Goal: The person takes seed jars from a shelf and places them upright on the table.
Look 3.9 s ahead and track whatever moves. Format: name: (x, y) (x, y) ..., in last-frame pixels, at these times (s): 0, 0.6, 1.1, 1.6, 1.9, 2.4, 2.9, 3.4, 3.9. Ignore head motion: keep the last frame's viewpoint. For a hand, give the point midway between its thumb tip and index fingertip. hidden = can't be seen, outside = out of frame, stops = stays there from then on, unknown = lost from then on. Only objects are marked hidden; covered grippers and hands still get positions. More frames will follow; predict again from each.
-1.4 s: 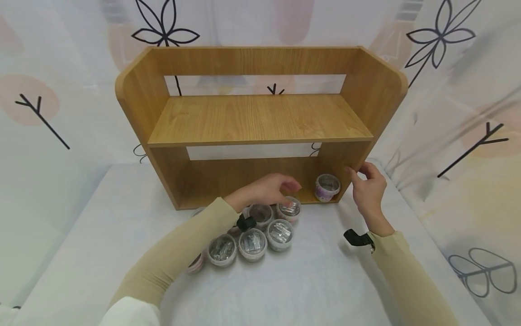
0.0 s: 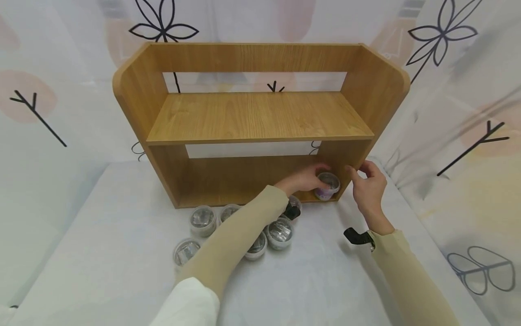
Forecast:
seed jar with purple label: (327, 186) (328, 186) (327, 188) (329, 193) (324, 201) (315, 220) (311, 229) stops
left hand: (339, 179) (339, 182) (339, 183) (340, 188) (335, 197) (328, 218) (323, 227) (323, 227) (321, 216)

